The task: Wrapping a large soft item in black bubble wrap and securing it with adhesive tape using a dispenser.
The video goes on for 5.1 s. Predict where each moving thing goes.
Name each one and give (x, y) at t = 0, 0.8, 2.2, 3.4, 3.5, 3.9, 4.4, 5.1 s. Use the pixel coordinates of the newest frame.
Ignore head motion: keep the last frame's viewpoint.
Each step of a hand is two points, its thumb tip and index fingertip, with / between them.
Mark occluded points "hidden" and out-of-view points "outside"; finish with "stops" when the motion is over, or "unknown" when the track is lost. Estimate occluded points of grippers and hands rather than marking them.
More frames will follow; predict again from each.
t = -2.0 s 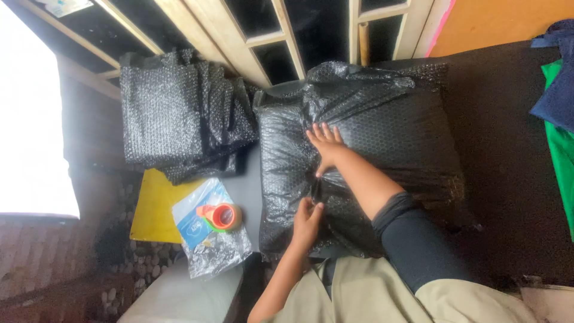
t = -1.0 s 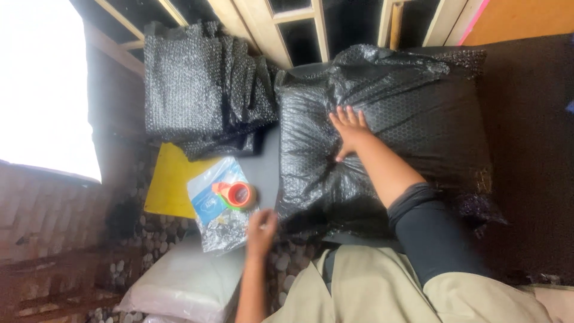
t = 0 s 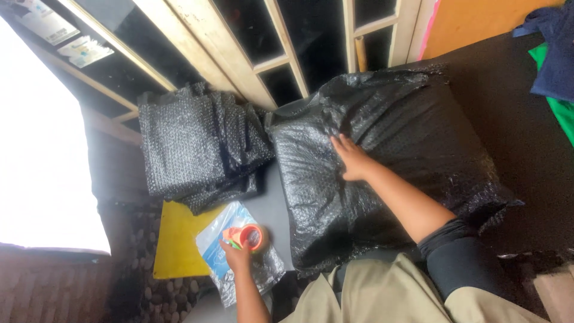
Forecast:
orange tape dispenser with tape roll: (248, 237) (380, 225) (384, 229) (388, 221) (389, 221) (386, 221) (392, 228) (377, 244)
strip of clear tape: hidden hidden hidden hidden hidden hidden (439, 191) (406, 204)
left hand: (246, 243)/(218, 242) (369, 227)/(353, 200) (370, 230)/(370, 225) (387, 241)/(386, 228) (387, 240)/(385, 226) (383, 236)/(384, 226) (391, 257)/(387, 234) (365, 262)/(366, 259)
right hand: (352, 173)/(332, 133) (391, 194)/(380, 180) (388, 201)/(388, 199) (402, 200)/(405, 201) (403, 199)/(405, 198) (403, 211)/(414, 209) (441, 186)/(452, 184) (418, 189)/(418, 186)

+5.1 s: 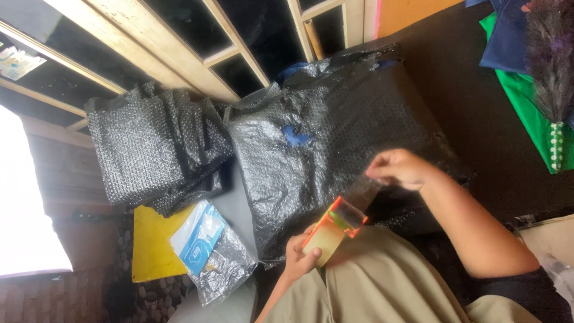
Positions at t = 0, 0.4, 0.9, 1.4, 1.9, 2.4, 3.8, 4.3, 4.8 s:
orange tape dispenser with tape roll: (332, 233) (265, 222) (220, 233) stops
large black bubble-wrapped package: (336, 151) (336, 151) (336, 151) (336, 151) (329, 137) (334, 144) stops
strip of clear tape: (362, 190) (332, 214) (296, 169) (310, 119) (307, 83) (289, 107) (258, 116) (268, 126) (266, 123)
left hand: (320, 253)/(321, 250) (261, 249)/(262, 242) (239, 238)/(232, 237) (274, 167)/(264, 149) (299, 156)/(287, 135) (292, 162)/(290, 147) (297, 157)/(290, 140) stops
right hand: (373, 174)/(372, 171) (348, 211)/(353, 211) (324, 172)/(319, 158) (318, 147)/(320, 104) (305, 124)/(328, 80) (292, 142)/(301, 100) (290, 138)/(266, 123) (291, 144)/(275, 127) (295, 150)/(277, 131)

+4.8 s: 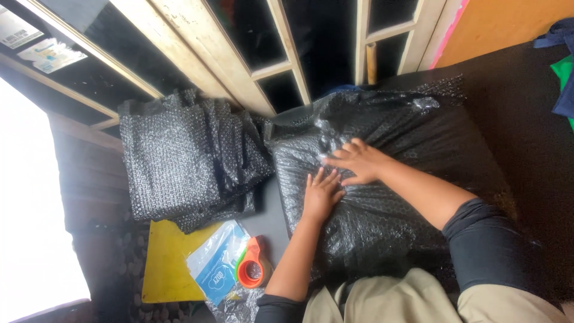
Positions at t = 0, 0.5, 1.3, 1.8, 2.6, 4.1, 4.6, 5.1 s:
left hand: (345, 195)/(341, 176) (344, 193)/(340, 176) (343, 194)/(341, 176) (341, 193)/(340, 179) (346, 196)/(341, 180) (328, 243)/(320, 223) (340, 285)/(322, 252) (314, 261)/(292, 245)
right hand: (342, 185)/(325, 162) (341, 186)/(319, 171) (337, 192)/(327, 167) (335, 192)/(328, 168) (337, 194)/(321, 169) (355, 246)/(350, 213) (347, 268)/(342, 234) (446, 264)/(444, 254)

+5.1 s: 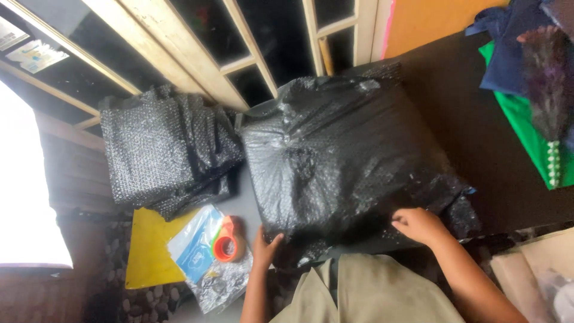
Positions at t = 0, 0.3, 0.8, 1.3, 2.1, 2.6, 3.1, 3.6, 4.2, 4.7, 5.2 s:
orange tape dispenser with tape roll: (226, 243) (226, 243) (226, 243) (230, 240) (364, 224) (406, 222) (396, 229) (394, 239) (381, 249) (387, 256) (407, 256)
large black bubble-wrapped package: (345, 163) (353, 148) (363, 139) (364, 148) stops
left hand: (282, 237)/(262, 224) (292, 216)/(276, 207) (289, 231)/(265, 224) (245, 237)/(211, 243) (367, 241)/(347, 210) (416, 237)/(384, 210) (397, 231)/(385, 231) (387, 262)/(385, 252) (379, 268)/(367, 262) (383, 272)/(365, 265) (400, 276)/(389, 261)
right hand: (396, 225)/(396, 218) (401, 198)/(408, 184) (378, 209)/(385, 205) (376, 245)/(372, 234) (395, 196)/(396, 189) (421, 206)/(425, 204) (408, 214)/(413, 211) (406, 227)/(405, 223) (392, 235)/(398, 234) (424, 230)/(431, 229) (434, 218)/(441, 217)

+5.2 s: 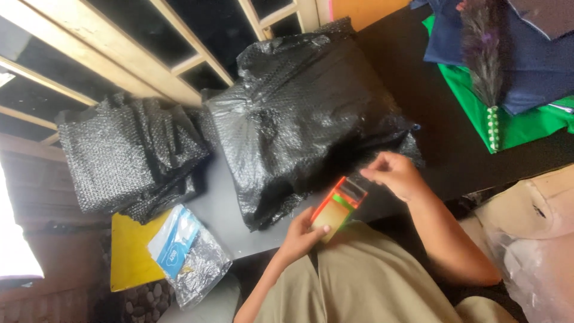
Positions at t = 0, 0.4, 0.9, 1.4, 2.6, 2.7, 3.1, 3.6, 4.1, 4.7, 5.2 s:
orange tape dispenser with tape roll: (337, 209) (352, 202) (361, 198) (349, 204) (345, 218) (347, 218) (344, 208) (344, 202) (319, 206) (284, 219) (297, 241)
left hand: (334, 228)/(327, 219) (352, 219)/(338, 216) (354, 212)/(349, 207) (335, 223)/(339, 214) (337, 238)/(320, 240) (336, 238)/(324, 237) (335, 227)/(334, 219) (336, 225)/(334, 210) (325, 230)/(316, 228) (295, 239)/(285, 237) (296, 262)/(297, 250)
right hand: (363, 174)/(371, 172) (384, 172)/(395, 167) (401, 161)/(410, 160) (380, 162)/(389, 163) (394, 214)/(395, 211) (416, 207)/(416, 204) (438, 197)/(438, 193) (420, 180)/(430, 169) (339, 191)/(342, 187) (303, 205)/(306, 203) (307, 216)/(315, 216)

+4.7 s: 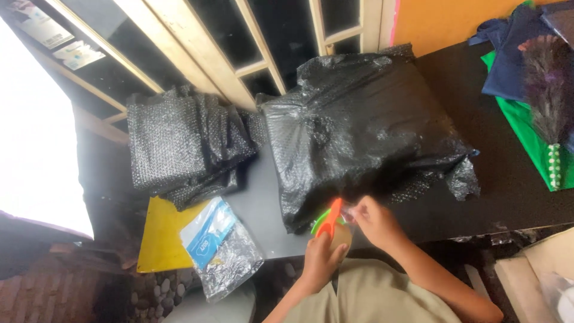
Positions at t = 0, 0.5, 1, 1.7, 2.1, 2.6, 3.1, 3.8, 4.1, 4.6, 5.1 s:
orange tape dispenser with tape roll: (334, 226) (347, 250) (392, 257) (443, 273) (451, 270) (441, 269) (439, 261) (423, 245) (421, 241) (396, 236) (347, 230)
left hand: (342, 249)/(333, 245) (345, 271)/(344, 260) (382, 276)/(379, 267) (431, 292)/(430, 287) (437, 292)/(437, 286) (437, 301)/(424, 290) (438, 294)/(429, 281) (417, 270)/(410, 263) (415, 267)/(412, 253) (397, 266)/(388, 256) (353, 261)/(353, 239)
right hand: (356, 216)/(358, 214) (358, 227)/(367, 229) (428, 212)/(443, 214) (478, 226)/(486, 213) (488, 229)/(499, 216) (450, 237)/(453, 229) (453, 248)/(462, 246) (472, 233)/(474, 221) (467, 223)/(476, 213) (423, 224)/(429, 221) (374, 225)/(378, 221)

